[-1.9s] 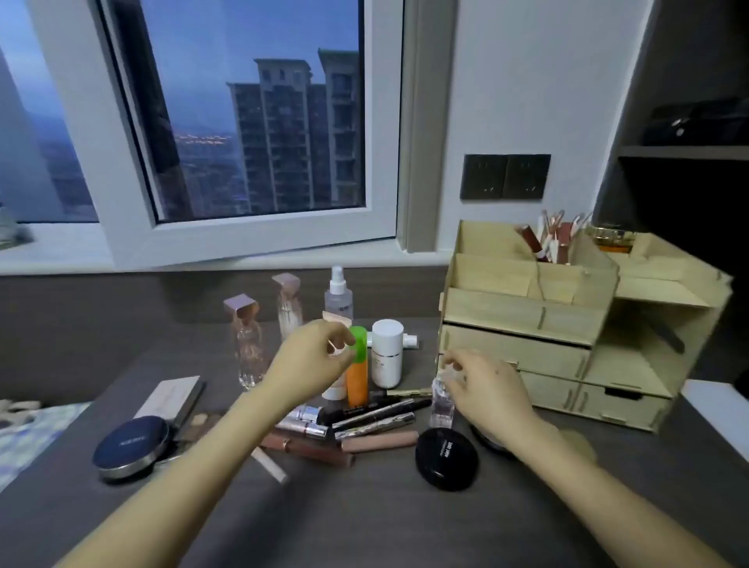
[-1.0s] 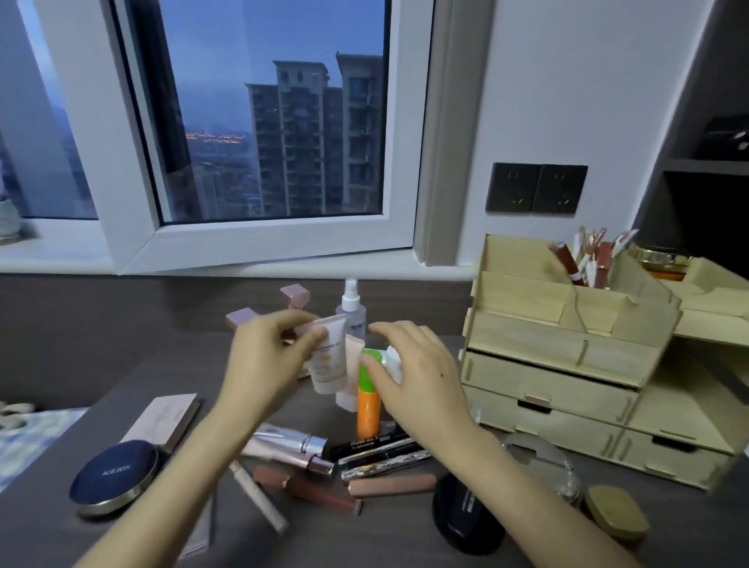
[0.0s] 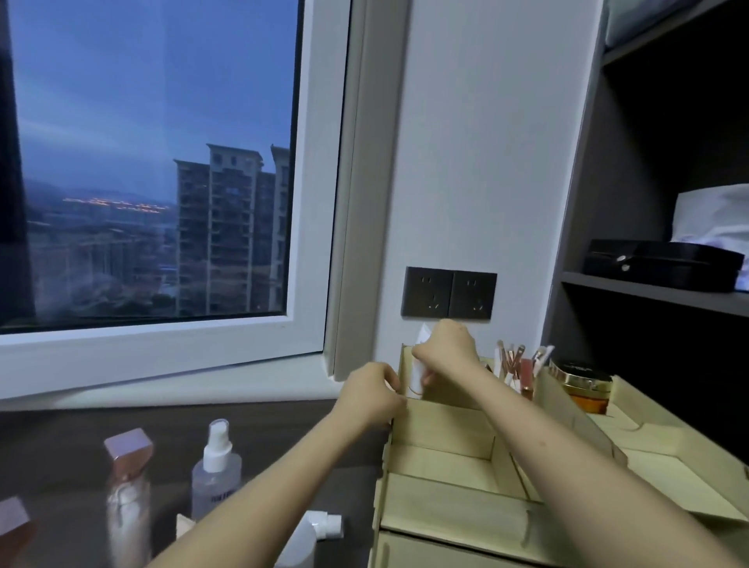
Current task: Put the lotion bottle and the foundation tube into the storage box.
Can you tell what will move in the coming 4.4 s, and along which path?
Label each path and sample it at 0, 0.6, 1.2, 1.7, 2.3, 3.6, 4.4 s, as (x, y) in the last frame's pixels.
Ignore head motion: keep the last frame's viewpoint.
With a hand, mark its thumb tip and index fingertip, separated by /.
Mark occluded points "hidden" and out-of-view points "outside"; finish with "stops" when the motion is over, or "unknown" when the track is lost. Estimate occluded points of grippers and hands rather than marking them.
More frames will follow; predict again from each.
short white lotion tube: (420, 357) (407, 374) stops
pale pink foundation tube: (184, 527) (184, 527) outside (206, 538) (249, 535) (426, 351) (427, 375)
shiny silver squeeze tube: outside outside outside outside outside (361, 358) (460, 334)
left hand: (397, 393)/(400, 389) (375, 383)/(377, 382) (204, 540)/(215, 527) (192, 480)/(207, 467) outside (372, 329)/(358, 294) (467, 303)/(457, 273)
right hand: (427, 354)/(422, 366) (417, 311)/(431, 352) (248, 502)/(243, 504) (153, 523)/(191, 539) (209, 516)/outside (428, 362)/(425, 373) (441, 320)/(450, 332)

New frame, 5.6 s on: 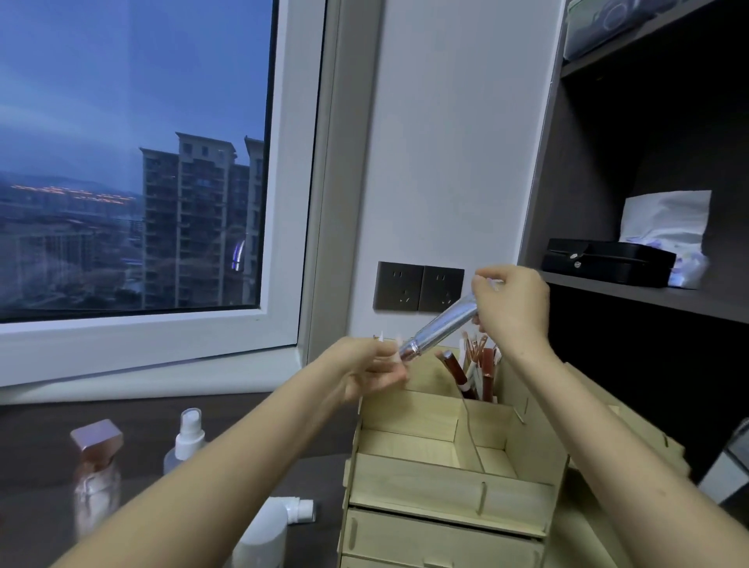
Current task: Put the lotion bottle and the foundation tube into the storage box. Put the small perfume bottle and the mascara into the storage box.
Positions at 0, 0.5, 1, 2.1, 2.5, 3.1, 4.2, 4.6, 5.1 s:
shiny silver squeeze tube: (445, 324) (412, 360) stops
rose-gold tube with silver cap: hidden hidden hidden outside outside outside (434, 389) (432, 377) (445, 338)
small clear perfume bottle: outside outside outside outside outside (469, 501) (572, 373) stops
left hand: (400, 356)/(405, 360) (359, 362)/(371, 367) (345, 351)/(354, 357) outside outside (293, 561)/outside (439, 358)/(450, 359) (439, 347)/(435, 340) (431, 323)/(430, 327)
right hand: (483, 277)/(473, 272) (431, 326)/(421, 330) (402, 283)/(415, 319) outside outside (447, 531)/(478, 437) (572, 388)/(555, 359) (541, 343)/(532, 312) (456, 357)/(452, 343)

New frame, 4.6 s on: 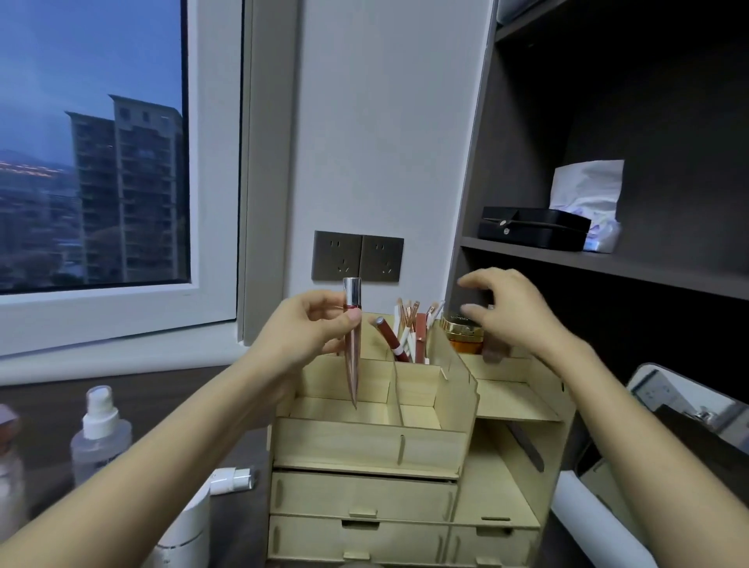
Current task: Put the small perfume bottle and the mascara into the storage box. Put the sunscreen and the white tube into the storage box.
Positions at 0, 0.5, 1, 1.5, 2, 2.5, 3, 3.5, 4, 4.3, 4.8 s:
rose-gold tube with silver cap: (352, 340) (361, 301) (359, 302) (362, 327) (360, 324) (351, 327) stops
orange bottle with green cap: outside outside outside outside outside outside outside (226, 427) (347, 316) (353, 324) (362, 327)
left hand: (359, 311)/(359, 305) (349, 287)/(349, 291) (299, 319)/(301, 330) (291, 345)/(300, 345) (287, 339)/(296, 342) (197, 401)/(209, 406) outside (151, 487)/(172, 465) (243, 405)/(260, 397) (239, 411)/(255, 411) (242, 414)/(257, 413)
right hand: (463, 304)/(456, 275) (373, 319)/(370, 306) (366, 253)/(367, 271) (358, 291)/(364, 309) (359, 281)/(358, 284) (211, 448)/(204, 455) outside/(139, 546) (225, 412)/(253, 422) (349, 309)/(365, 311) (353, 320)/(371, 319) (367, 314)/(388, 317)

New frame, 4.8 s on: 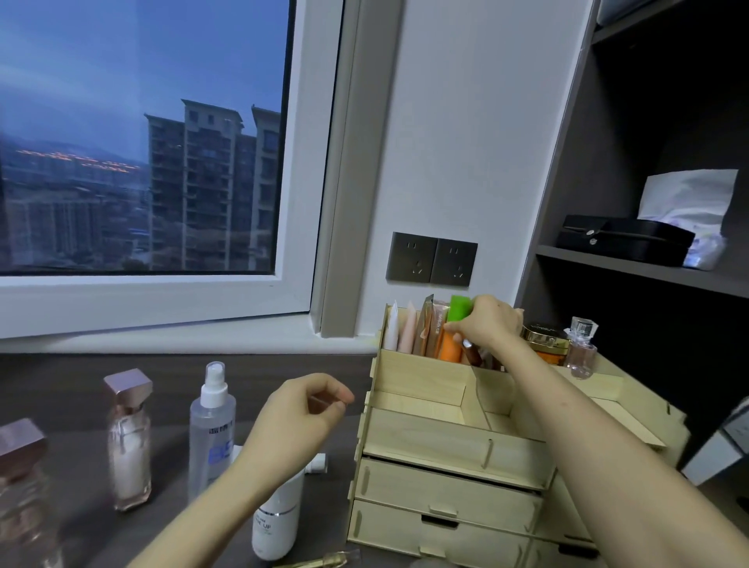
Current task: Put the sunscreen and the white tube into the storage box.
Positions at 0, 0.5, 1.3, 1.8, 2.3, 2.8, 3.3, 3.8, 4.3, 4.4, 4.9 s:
white sunscreen bottle: (277, 515) (277, 515) (274, 502) (450, 305) (448, 329) (447, 336) (445, 342) stops
white tube with pump cap: (314, 463) (314, 463) (314, 463) (314, 463) (314, 463) (314, 463) (263, 460) (296, 428) (429, 273) (425, 287) (407, 315)
left hand: (340, 401)/(354, 401) (307, 405)/(322, 405) (266, 439)/(286, 433) (383, 364)/(384, 359) (379, 361)/(381, 349) (380, 367)/(377, 363) (219, 411)/(237, 418) (232, 400)/(249, 398) (378, 310)/(381, 293) (389, 291)/(385, 274) (411, 290)/(407, 288)
right hand: (443, 316)/(464, 321) (452, 292)/(460, 281) (266, 508)/(279, 440) (435, 303)/(460, 262) (433, 332)/(449, 295) (423, 313)/(427, 315) (291, 474)/(292, 445) (288, 421)/(292, 430) (414, 299)/(410, 276) (413, 311)/(407, 286) (416, 300)/(417, 293)

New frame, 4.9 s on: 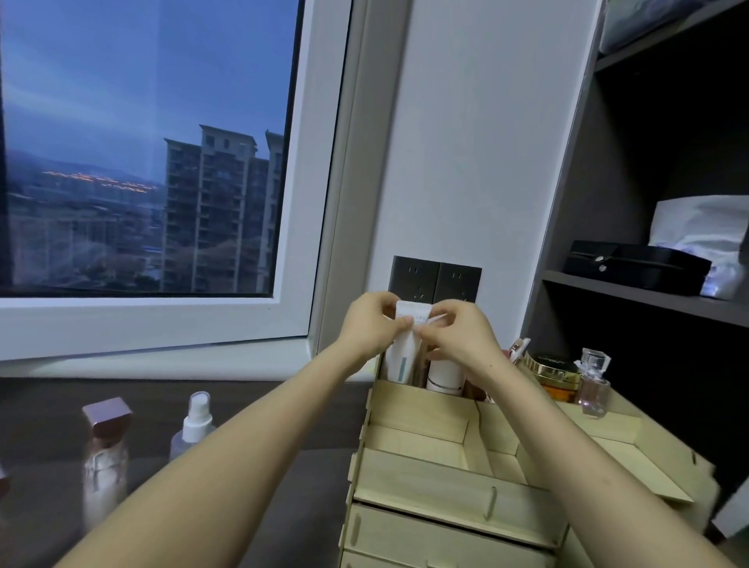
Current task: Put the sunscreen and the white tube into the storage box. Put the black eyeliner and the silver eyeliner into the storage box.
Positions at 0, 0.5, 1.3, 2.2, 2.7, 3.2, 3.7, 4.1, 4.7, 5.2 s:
slim gold mascara tube: outside outside outside outside (528, 362) (504, 362) (505, 389) stops
thick black eyeliner pen: outside outside outside outside (345, 404) (422, 373) (487, 361) (533, 357) (522, 390) (528, 407)
left hand: (410, 317)/(405, 315) (392, 320)/(407, 320) outside outside (351, 427)/(352, 429) (429, 390)/(425, 388) (493, 382)/(484, 376) (470, 383)/(478, 391) (469, 374)/(482, 382) (408, 388)/(435, 398)
right hand: (415, 328)/(416, 321) (429, 326)/(417, 331) outside outside (520, 352)/(524, 348) (503, 370)/(502, 360) (485, 325)/(474, 307) (531, 329)/(543, 313) (515, 349)/(511, 353) (384, 549)/(372, 546)

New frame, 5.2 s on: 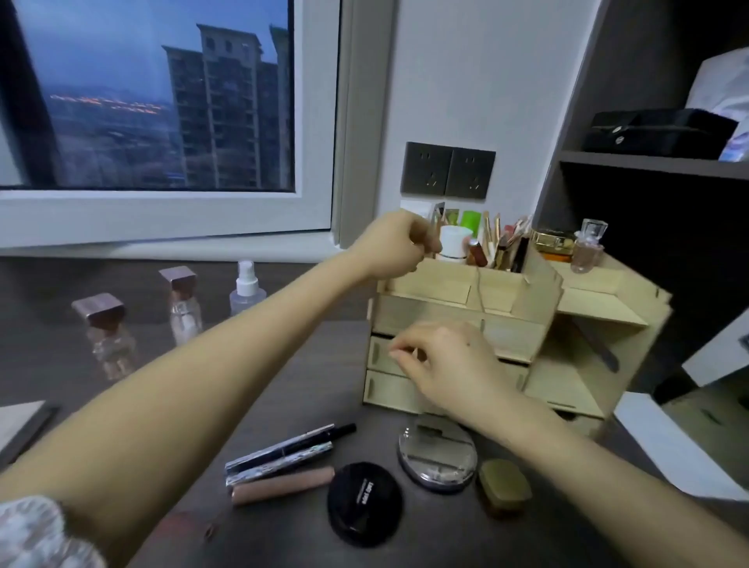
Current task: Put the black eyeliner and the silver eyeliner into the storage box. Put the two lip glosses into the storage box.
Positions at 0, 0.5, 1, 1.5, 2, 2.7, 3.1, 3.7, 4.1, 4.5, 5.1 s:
thin black eyeliner pencil: (295, 449) (297, 440) (472, 272) (519, 241) hidden hidden hidden (527, 244) (527, 244) (527, 244) hidden
thin silver eyeliner pencil: (280, 446) (280, 446) (314, 410) (387, 258) (441, 248) (511, 235) (510, 238) (509, 243) (509, 243) (509, 243) hidden
textured silver lip gloss tube: (280, 464) (280, 464) (280, 464) (280, 464) (280, 464) (280, 464) (280, 464) (280, 464) (309, 446) (348, 391) (519, 245)
nude pink lip gloss tube: (283, 485) (283, 485) (283, 485) (283, 485) (283, 485) (283, 485) (283, 485) (283, 485) (283, 485) (305, 450) (382, 254)
left hand: (412, 244)/(436, 252) (276, 405)/(282, 402) (298, 405)/(291, 412) (393, 243)/(396, 247) (449, 235)/(450, 236) (436, 259)/(448, 256) (431, 258)/(446, 255) (341, 324)/(350, 327) (296, 455)/(296, 449) (308, 443)/(298, 440) (383, 258)/(389, 261)
right hand: (392, 345)/(383, 347) (346, 422)/(347, 415) (530, 243)/(520, 238) (537, 204)/(536, 194) (508, 200)/(503, 213) (509, 208)/(513, 208) (493, 241)/(498, 238) (366, 343)/(357, 339) (313, 449)/(308, 435) (376, 379)/(373, 387) (547, 225)/(537, 221)

